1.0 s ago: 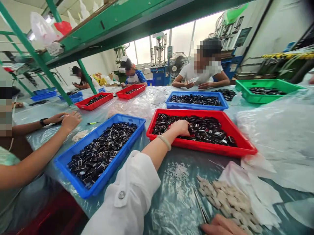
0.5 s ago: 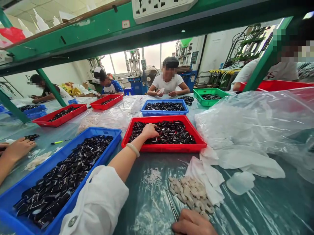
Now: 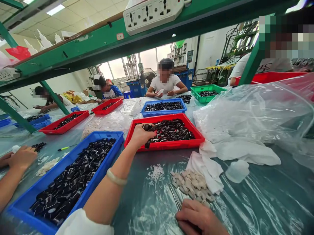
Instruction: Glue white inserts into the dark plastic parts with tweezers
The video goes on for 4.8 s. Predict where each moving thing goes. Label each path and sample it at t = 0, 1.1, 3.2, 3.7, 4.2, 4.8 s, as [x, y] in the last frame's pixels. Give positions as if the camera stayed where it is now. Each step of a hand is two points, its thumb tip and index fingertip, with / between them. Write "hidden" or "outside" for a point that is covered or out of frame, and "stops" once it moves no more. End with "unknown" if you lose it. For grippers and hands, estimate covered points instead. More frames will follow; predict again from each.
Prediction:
handful of black plastic parts: [149, 129] [132, 193] [127, 186] stops
black plastic part: hidden hidden [128, 205] [157, 188] [171, 190] [174, 192]
left hand: [155, 132]/[153, 129] [137, 214]/[123, 176] [125, 215]/[129, 206] [154, 179]/[151, 193] [169, 179]/[165, 192] [169, 178]/[171, 199]

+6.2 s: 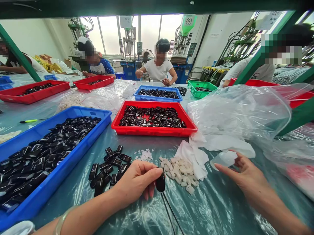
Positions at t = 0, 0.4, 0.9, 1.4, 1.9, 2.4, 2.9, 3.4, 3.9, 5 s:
black plastic part: [160, 180] [163, 182] [167, 189] [168, 194] [168, 195] [169, 199] [170, 201] [171, 205] [171, 206] [172, 208]
translucent glue bottle: [225, 158] [225, 156] [184, 168] [182, 174] [183, 177] [186, 180] [184, 181] [185, 183] [187, 185] [187, 187]
left hand: [164, 167]/[162, 184] [170, 179]/[168, 188] [174, 204]/[173, 206] [174, 207]/[172, 211] [173, 207]/[172, 213] [174, 214]/[171, 218] [175, 215]/[171, 221] [175, 220]/[173, 223] [174, 221]/[173, 224] [175, 223]/[175, 226]

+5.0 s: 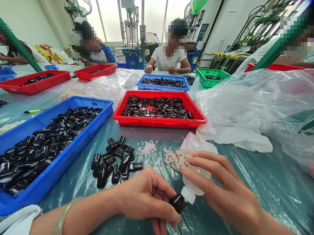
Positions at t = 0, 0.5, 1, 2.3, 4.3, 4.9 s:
black plastic part: [178, 203] [175, 194] [173, 191] [177, 197] [172, 187] [164, 190]
translucent glue bottle: [195, 181] [214, 159] [245, 163] [204, 177] [251, 167] [251, 167]
left hand: [182, 219]/[181, 222] [182, 212]/[179, 208] [179, 206]/[182, 196] [182, 213]/[182, 214] [178, 203]/[179, 198] [166, 200]/[173, 194]
right hand: [200, 178]/[184, 173] [208, 161]/[208, 148] [237, 159]/[256, 146] [218, 172]/[195, 160] unknown

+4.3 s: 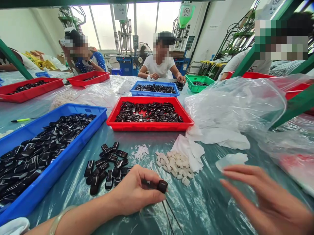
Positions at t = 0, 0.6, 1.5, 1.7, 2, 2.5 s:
black plastic part: [161, 187] [155, 191] stops
small white insert: hidden [178, 174] [152, 187] [153, 188] [152, 187] [158, 189]
left hand: [167, 200]/[168, 197] [157, 200]/[164, 194] [156, 201]/[163, 199] [156, 199]/[162, 201] [156, 199]/[158, 204] [154, 201]/[156, 203]

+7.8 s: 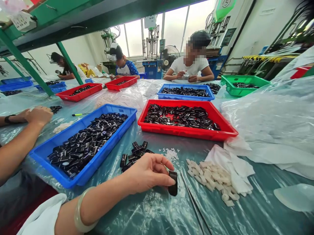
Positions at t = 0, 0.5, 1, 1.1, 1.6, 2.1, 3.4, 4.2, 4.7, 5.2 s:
black plastic part: [173, 183] [184, 197] [186, 205] [187, 205] [189, 208] [190, 211] [191, 213] [190, 210] [185, 202] [186, 201]
translucent glue bottle: [296, 197] [268, 185] [229, 168] [216, 170] [201, 177] [197, 181] [199, 187] [213, 184] [294, 190] [292, 188]
left hand: [177, 184]/[173, 172] [194, 189]/[185, 188] [197, 206]/[189, 198] [198, 216]/[191, 203] [197, 225]/[192, 213] [196, 228]/[191, 215] [197, 231]/[194, 224] [197, 229]/[195, 216] [189, 214]/[193, 208] [191, 214]/[191, 206]

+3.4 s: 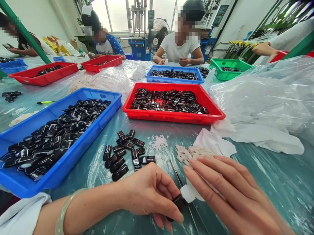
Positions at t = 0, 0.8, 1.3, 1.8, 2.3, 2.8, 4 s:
black plastic part: [180, 202] [180, 200] [174, 190] stops
translucent glue bottle: [196, 188] [209, 175] [275, 166] [271, 164] stops
small white insert: hidden hidden hidden hidden hidden [200, 173] [175, 190]
left hand: [187, 222]/[183, 212] [187, 221]/[184, 204] [178, 203]/[182, 195] [180, 202]/[179, 192] [179, 206]/[180, 196] [179, 205]/[181, 196] [177, 203]/[181, 197]
right hand: [213, 194]/[184, 175] [205, 169]/[194, 160] [251, 162]/[255, 156] unknown

